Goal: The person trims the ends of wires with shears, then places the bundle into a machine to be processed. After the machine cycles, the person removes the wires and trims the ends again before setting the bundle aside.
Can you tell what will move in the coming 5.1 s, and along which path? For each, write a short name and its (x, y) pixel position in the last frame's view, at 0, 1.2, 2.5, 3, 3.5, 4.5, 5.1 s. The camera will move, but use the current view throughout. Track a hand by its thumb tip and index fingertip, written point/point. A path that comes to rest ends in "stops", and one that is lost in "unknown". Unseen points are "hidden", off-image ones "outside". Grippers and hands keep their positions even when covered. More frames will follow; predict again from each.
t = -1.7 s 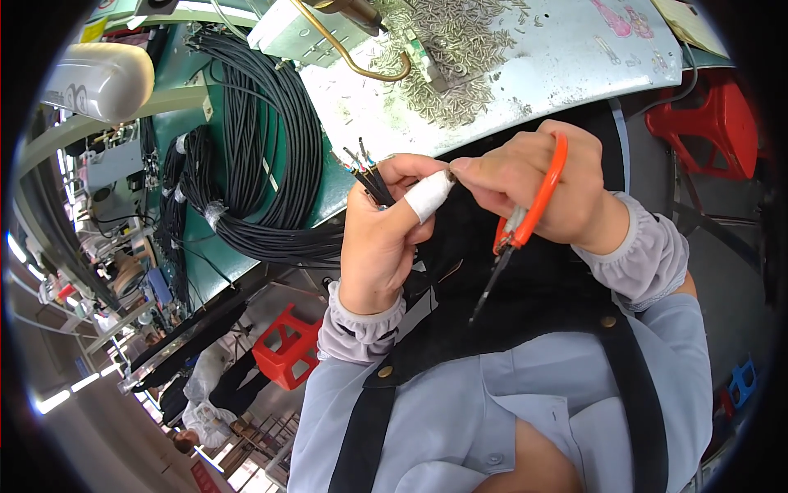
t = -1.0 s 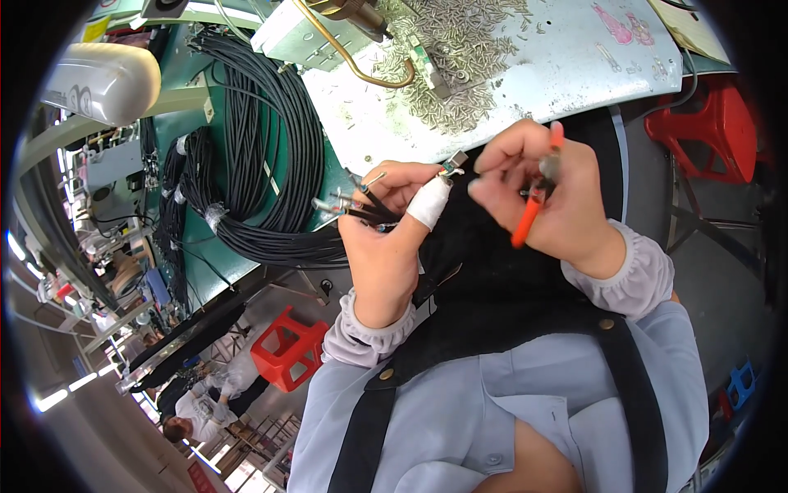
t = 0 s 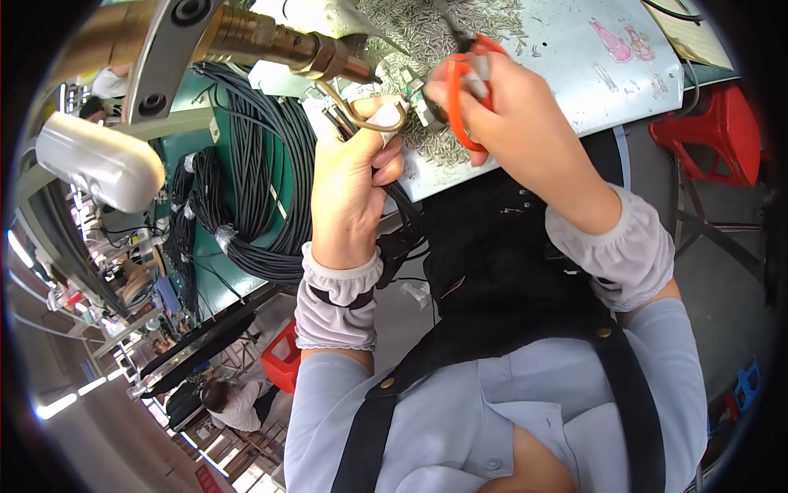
orange-handled shears: (463, 74) (521, 113) (491, 240) (503, 201) (484, 225) (471, 214) (447, 61)
bundle of black cables: (392, 187) (385, 212) (383, 242) (370, 247) (364, 245) (364, 237) (388, 191)
left hand: (392, 110)/(393, 104) (394, 159)/(410, 140) (436, 221)/(420, 198) (419, 216)/(405, 199) (412, 217)/(401, 200) (413, 203)/(401, 185) (390, 108)/(386, 106)
right hand: (441, 89)/(455, 102) (470, 121)/(469, 118) (466, 200)/(457, 193) (451, 214)/(467, 204) (461, 263)/(505, 235) (451, 240)/(480, 223) (427, 85)/(439, 98)

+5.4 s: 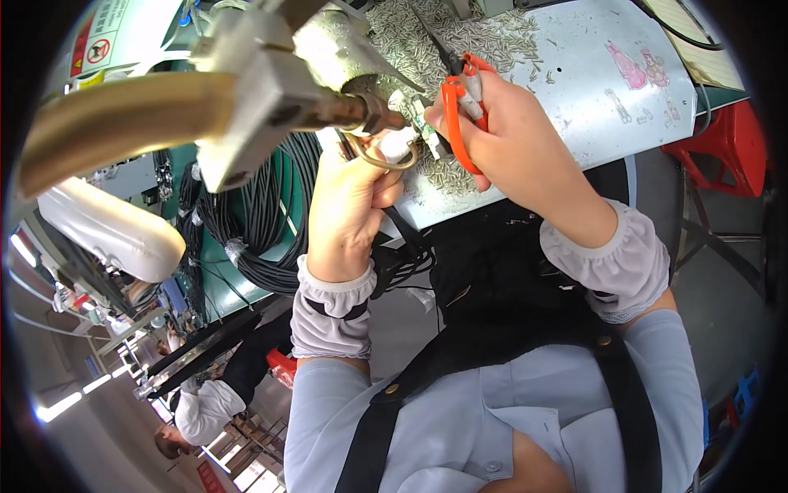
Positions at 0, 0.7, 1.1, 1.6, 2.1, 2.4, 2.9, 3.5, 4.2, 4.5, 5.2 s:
orange-handled shears: (458, 92) (470, 107) (506, 171) (465, 92) (449, 94) (446, 98) (497, 132) (497, 194) (486, 272) (499, 226) (483, 239)
bundle of black cables: (392, 214) (396, 227) (374, 233) (400, 217) (392, 211) (393, 213) (395, 232) (394, 267) (382, 257) (407, 283) (379, 267)
left hand: (400, 137)/(396, 133) (404, 156)/(401, 144) (417, 218)/(414, 198) (401, 136)/(401, 133) (398, 134)/(396, 131) (396, 135)/(395, 132) (401, 176)/(415, 170) (437, 235)/(429, 225) (435, 242)/(427, 227) (439, 240)/(427, 229) (435, 241)/(423, 221)
right hand: (438, 114)/(445, 122) (445, 129)/(454, 134) (461, 192)/(464, 212) (448, 111)/(460, 117) (428, 114)/(447, 118) (428, 115)/(448, 117) (461, 144)/(473, 148) (458, 225)/(476, 246) (477, 236)/(462, 223) (469, 223)/(466, 219) (462, 262)/(499, 244)

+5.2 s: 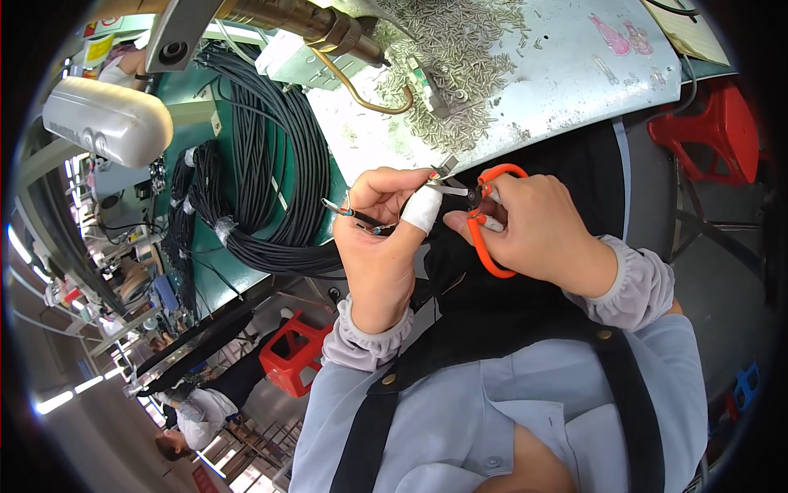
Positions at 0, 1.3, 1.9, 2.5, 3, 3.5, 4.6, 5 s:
orange-handled shears: (480, 203) (449, 56) (514, 98) (493, 151) (498, 207) (495, 236) (518, 166) (446, 52)
bundle of black cables: (373, 224) (386, 173) (398, 198) (387, 255) (382, 225) (391, 234) (397, 220) (399, 180)
left hand: (431, 197)/(418, 176) (394, 101)/(395, 95) (408, 152)/(423, 137) (434, 209)/(452, 191) (426, 193)/(422, 181) (442, 205)/(434, 192) (398, 129)/(400, 116) (393, 93)/(398, 88)
right hand: (459, 228)/(496, 208) (428, 75)/(441, 83) (472, 120)/(477, 123) (458, 164)/(494, 200) (453, 182)/(451, 165) (476, 188)/(465, 181) (464, 180)/(487, 193) (429, 74)/(443, 83)

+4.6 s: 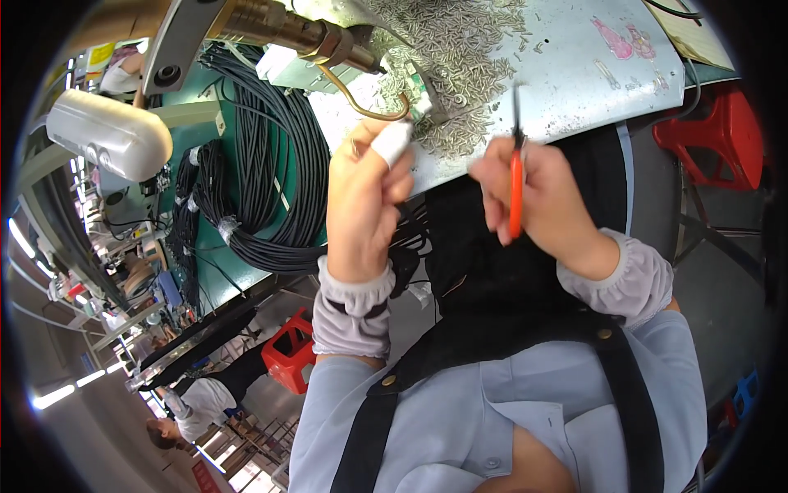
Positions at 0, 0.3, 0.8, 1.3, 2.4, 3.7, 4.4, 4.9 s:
orange-handled shears: (517, 170) (448, 55) (444, 67) (494, 88) (490, 237) (504, 207) (520, 161) (445, 62)
bundle of black cables: (396, 222) (399, 182) (389, 178) (395, 197) (386, 254) (394, 237) (400, 215) (386, 186)
left hand: (398, 132)/(401, 119) (395, 95)/(400, 91) (393, 104)/(386, 111) (395, 125)/(404, 115) (428, 207)/(419, 193) (427, 216)/(410, 194) (400, 133)/(400, 119) (391, 97)/(393, 102)
right hand: (463, 183)/(486, 197) (430, 77)/(444, 86) (433, 83)/(437, 88) (454, 97)/(458, 103) (461, 198)/(443, 184) (470, 219)/(491, 196) (477, 162)/(492, 175) (431, 79)/(448, 88)

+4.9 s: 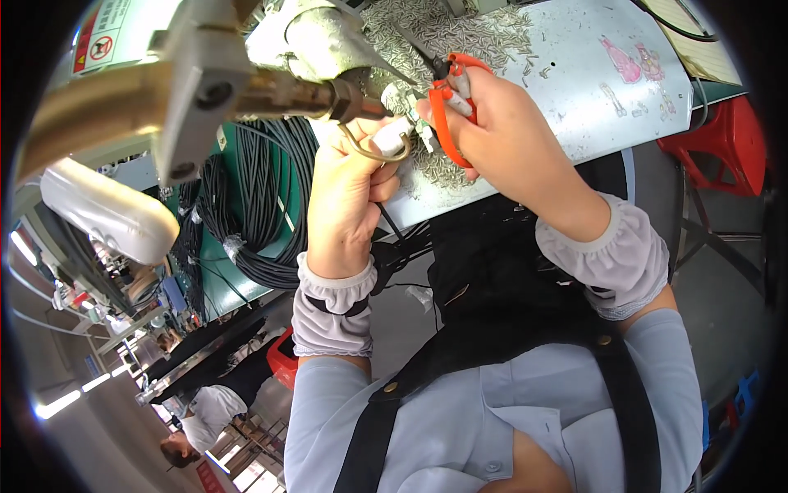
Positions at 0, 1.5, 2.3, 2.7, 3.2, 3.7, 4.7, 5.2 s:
orange-handled shears: (446, 89) (488, 236) (325, 206) (324, 215) (326, 200) (319, 240) (317, 311) (354, 278)
bundle of black cables: (387, 218) (306, 183) (191, 268) (226, 275) (226, 271) (260, 275) (272, 318) (295, 299)
left hand: (390, 127)/(393, 132) (317, 189)/(290, 187) (137, 256)/(148, 249) (142, 317)/(134, 302) (137, 314)/(128, 302) (183, 267)/(170, 260) (239, 319)/(228, 293) (300, 318)/(288, 279)
right hand: (431, 108)/(449, 116) (456, 230)/(469, 238) (325, 221)/(319, 211) (328, 218)/(324, 210) (335, 206)/(324, 196) (325, 240)/(303, 231) (311, 329)/(323, 313) (337, 290)/(338, 274)

